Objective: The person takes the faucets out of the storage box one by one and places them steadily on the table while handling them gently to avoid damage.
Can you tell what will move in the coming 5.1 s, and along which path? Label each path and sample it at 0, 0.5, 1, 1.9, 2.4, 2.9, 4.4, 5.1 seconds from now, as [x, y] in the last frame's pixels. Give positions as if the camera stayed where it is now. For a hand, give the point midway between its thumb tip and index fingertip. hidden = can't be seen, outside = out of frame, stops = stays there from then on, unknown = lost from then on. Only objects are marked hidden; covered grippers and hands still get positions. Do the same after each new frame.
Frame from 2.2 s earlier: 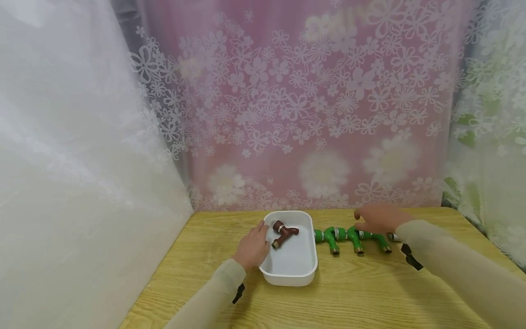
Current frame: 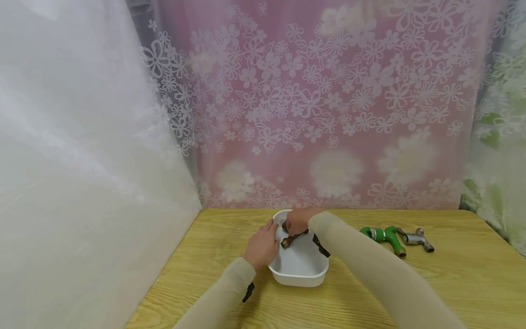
dark red-brown faucet: [293, 236] [293, 237] [296, 240] [299, 242] [299, 240] [302, 234] [367, 225] [406, 221]
right hand: [297, 235] [296, 238] [298, 241] [299, 242] [298, 241] [300, 234] [367, 226] [402, 221]

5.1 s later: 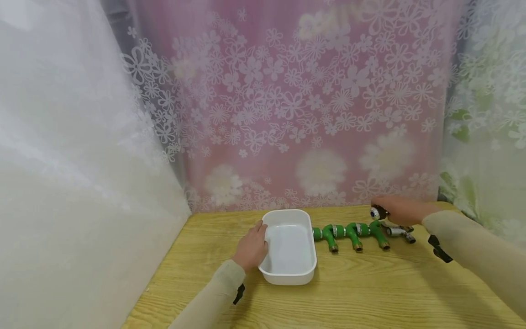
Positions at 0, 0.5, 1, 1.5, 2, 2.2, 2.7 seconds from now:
dark red-brown faucet: [387, 215] [405, 216] [413, 216] [425, 221] [423, 224] stops
right hand: [383, 215] [399, 212] [407, 214] [421, 219] [420, 220] stops

